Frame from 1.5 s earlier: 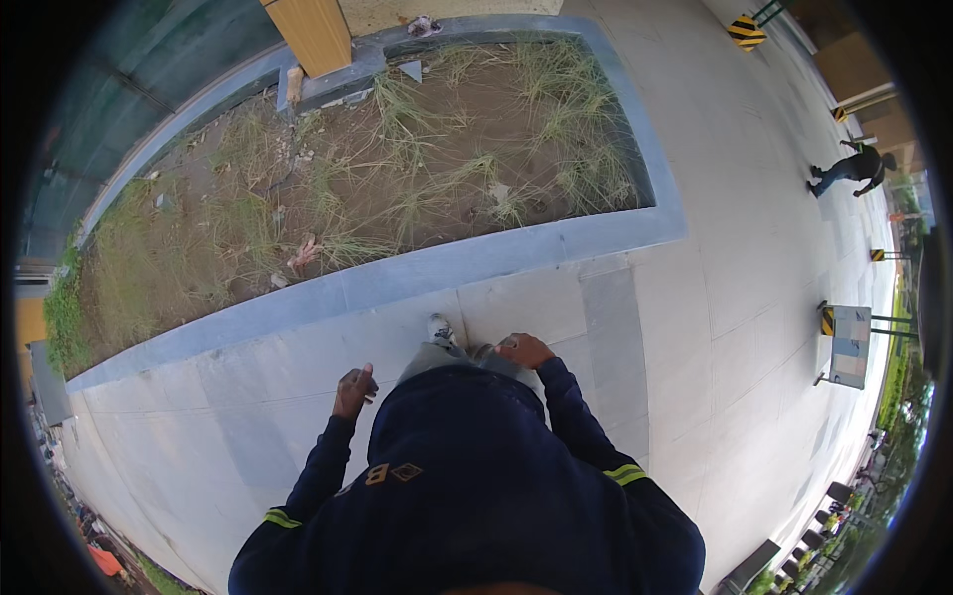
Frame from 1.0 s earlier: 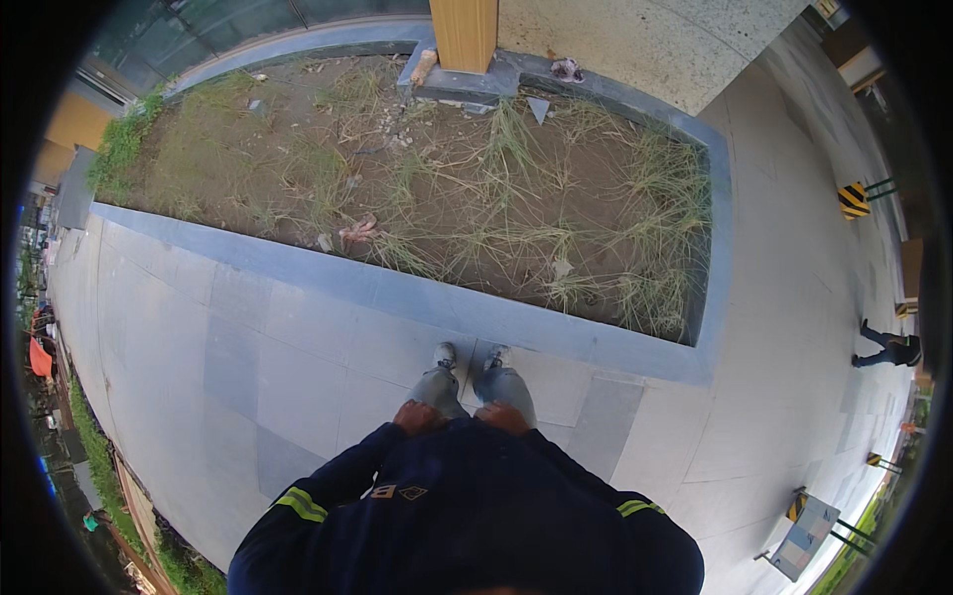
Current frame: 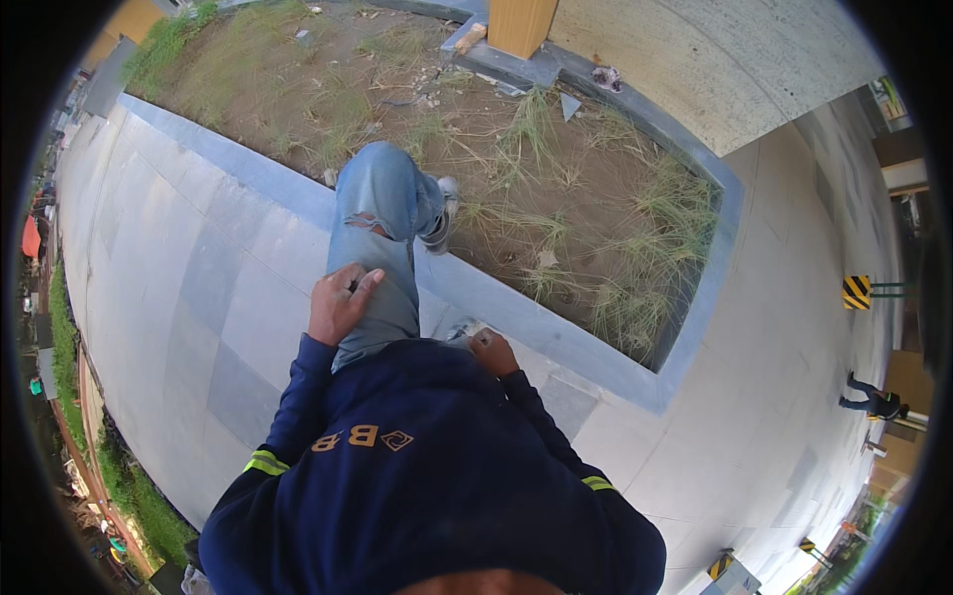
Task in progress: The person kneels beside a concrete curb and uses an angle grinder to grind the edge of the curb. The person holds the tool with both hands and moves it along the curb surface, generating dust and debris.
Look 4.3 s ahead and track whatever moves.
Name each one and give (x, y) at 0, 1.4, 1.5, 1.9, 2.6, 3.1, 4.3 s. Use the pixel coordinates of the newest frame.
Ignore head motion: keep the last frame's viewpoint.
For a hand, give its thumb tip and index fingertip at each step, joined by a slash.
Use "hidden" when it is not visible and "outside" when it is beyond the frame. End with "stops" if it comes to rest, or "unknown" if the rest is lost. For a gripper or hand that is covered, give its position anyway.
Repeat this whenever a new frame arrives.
left hand: (380, 273)/(360, 286) (324, 85)/(322, 106) (315, 91)/(324, 112) (342, 239)/(359, 249) (513, 54)/(504, 56) (482, 57)/(464, 73) (534, 33)/(518, 55)
right hand: (470, 338)/(476, 340) (596, 232)/(603, 241) (607, 223)/(616, 232) (643, 245)/(635, 260) (556, 56)/(552, 64) (539, 57)/(550, 65) (568, 72)/(579, 82)

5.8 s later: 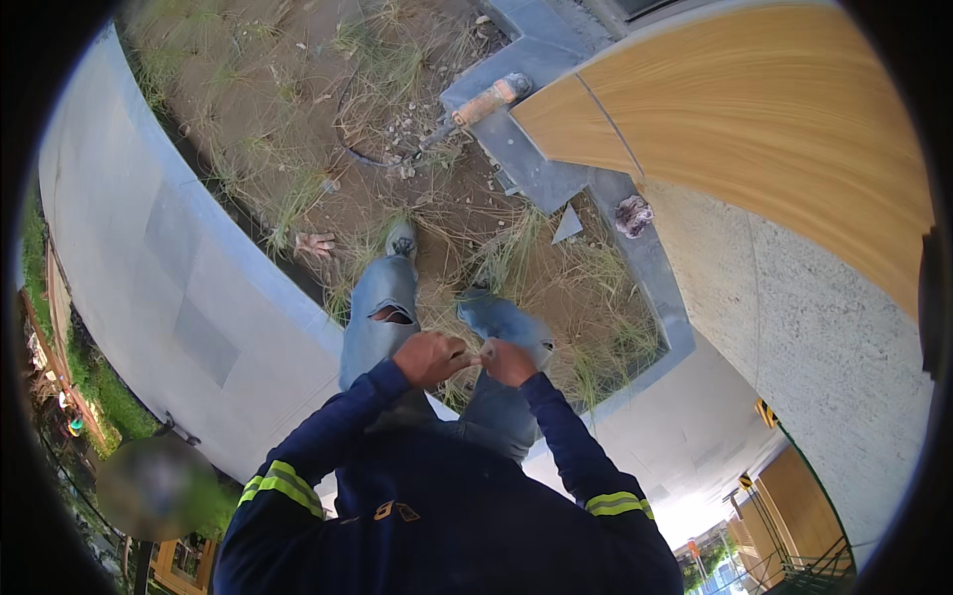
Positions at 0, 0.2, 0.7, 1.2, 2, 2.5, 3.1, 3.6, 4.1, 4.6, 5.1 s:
orange and gray angle grinder: (485, 103) (485, 103) (490, 92) (473, 155) (518, 259) stops
small curled white strip: hidden hidden hidden hidden (525, 124) (516, 117) (560, 276) (551, 186) stops
left hand: (470, 367)/(453, 360) (490, 218)/(480, 212) (443, 125)/(430, 134) (440, 73)/(440, 80) (507, 98)/(500, 96) (515, 122)/(511, 121) (561, 240)/(558, 241) (529, 146)/(523, 143) (543, 151)/(533, 141) stops
right hand: (478, 360)/(486, 356) (477, 188)/(497, 181) (469, 89)/(484, 100) (446, 163)/(467, 156) (498, 252)/(513, 258) (491, 245)/(509, 252) (494, 250)/(510, 255) (493, 249)/(507, 253) (491, 243)/(502, 247) stops

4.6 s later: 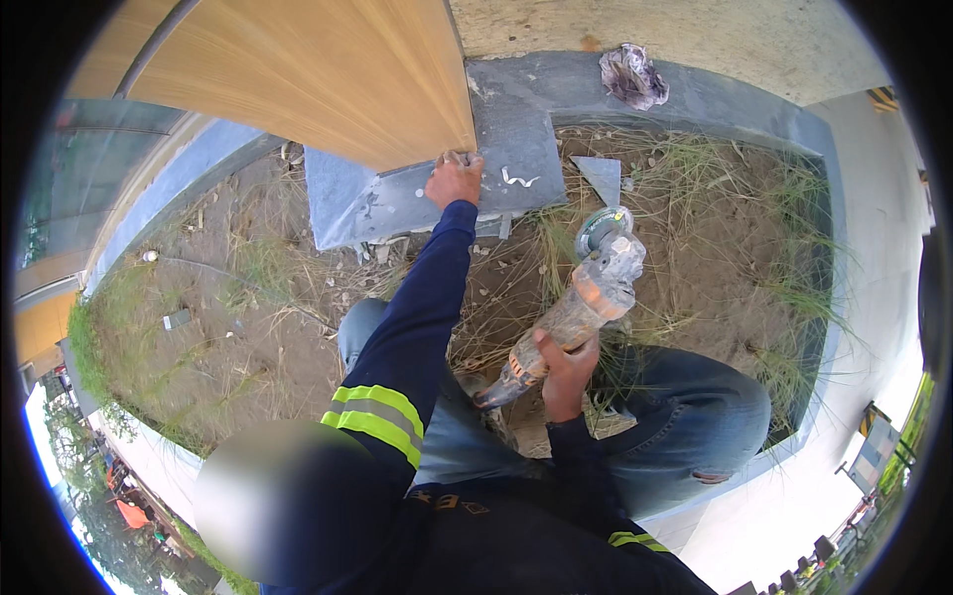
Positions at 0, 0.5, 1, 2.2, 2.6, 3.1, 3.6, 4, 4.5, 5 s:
orange and gray angle grinder: (575, 315) (573, 313) (565, 309) (573, 313) (574, 313) (580, 314) (576, 311) (593, 311) (570, 298) (479, 269)
left hand: (471, 158)/(455, 161) (473, 156)/(447, 161) (472, 154)/(446, 162) (468, 161)/(449, 156) (438, 160)/(425, 164) (312, 215)/(307, 223) (388, 176)/(350, 182) (484, 182)/(468, 166) (486, 235)/(464, 211) (516, 358)/(493, 327)
right hand: (541, 331)/(565, 312) (540, 328)/(565, 308) (533, 321)/(559, 302) (542, 326)/(565, 308) (542, 325)/(565, 309) (547, 325)/(571, 308) (551, 321)/(573, 303) (565, 322)/(586, 304) (547, 307)/(568, 284) (454, 300)/(467, 275)

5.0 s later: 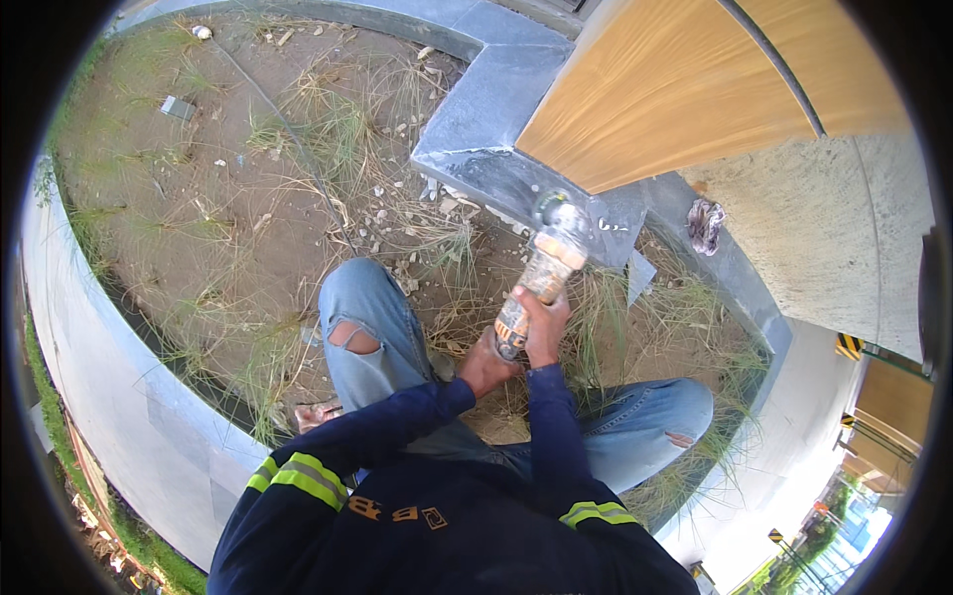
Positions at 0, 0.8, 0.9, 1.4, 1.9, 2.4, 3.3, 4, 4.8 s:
orange and gray angle grinder: (542, 277) (513, 248) (503, 247) (534, 270) (513, 268) (541, 292) (538, 294) (554, 297) (514, 276)
left hand: (519, 362)/(508, 327) (515, 337)/(509, 328) (510, 332)/(505, 325) (517, 350)/(516, 343) (501, 350)/(499, 345) (507, 365)/(505, 360) (508, 365)/(506, 364) (513, 369)/(512, 366) (500, 357)/(498, 356)
right hand: (518, 288)/(534, 276) (488, 256)/(501, 248) (482, 256)/(497, 249) (513, 274)/(537, 276) (498, 275)/(524, 277) (522, 292)/(543, 299) (521, 294)/(542, 303) (533, 294)/(552, 302) (499, 284)/(525, 290)

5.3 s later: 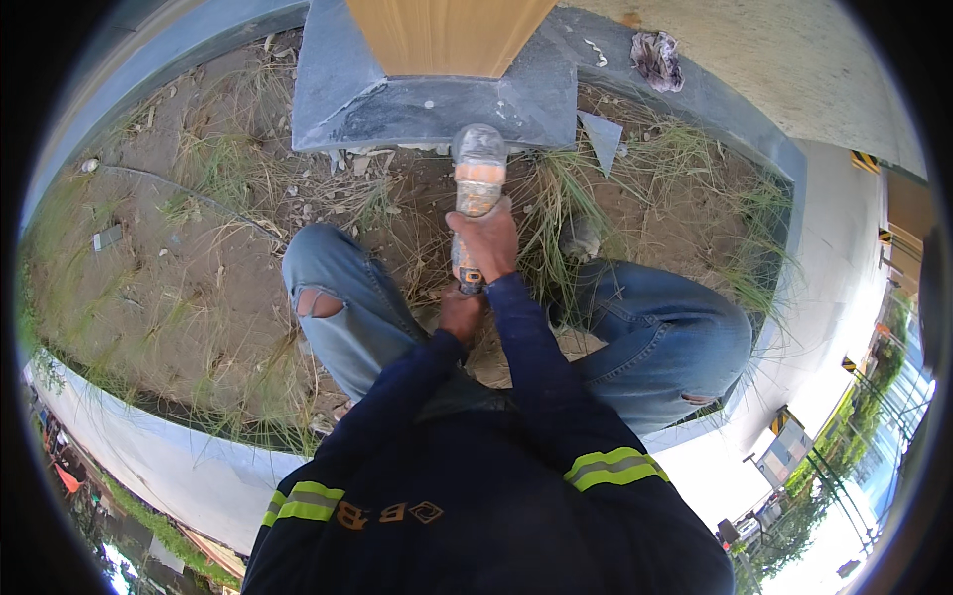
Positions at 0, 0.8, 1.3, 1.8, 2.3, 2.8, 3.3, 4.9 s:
orange and gray angle grinder: (476, 201) (479, 199) (487, 198) (510, 195) (516, 192) (516, 190) (503, 192) (509, 199)
right hand: (452, 217)/(485, 208) (458, 212)/(490, 206) (466, 211)/(497, 206) (485, 205)/(512, 203) (492, 200)/(517, 199) (494, 198)/(516, 198) (483, 202)/(509, 199) (485, 206)/(512, 204)

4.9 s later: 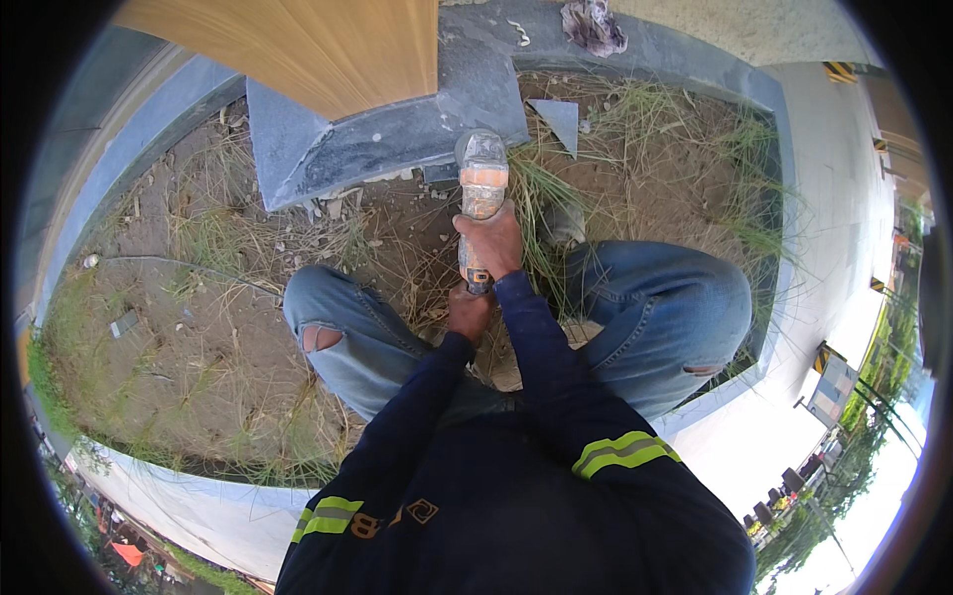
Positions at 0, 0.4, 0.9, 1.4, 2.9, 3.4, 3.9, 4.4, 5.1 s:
orange and gray angle grinder: (481, 204) (445, 213) (428, 214) (382, 215) (337, 222) (328, 224) (322, 223) (327, 221) (333, 205)
left hand: (488, 292)/(490, 290) (469, 298)/(470, 297) (466, 291)/(468, 291) (446, 280)/(444, 277) (412, 271)/(409, 267) (404, 267)/(405, 265) (397, 266)/(397, 263) (399, 264)/(399, 261) (405, 257)/(405, 253)
right hand: (456, 218)/(484, 209) (428, 231)/(457, 218) (411, 237)/(440, 217) (370, 244)/(395, 213) (333, 248)/(353, 218) (324, 249)/(341, 219) (321, 245)/(337, 213) (322, 245)/(341, 211) (329, 232)/(348, 198)

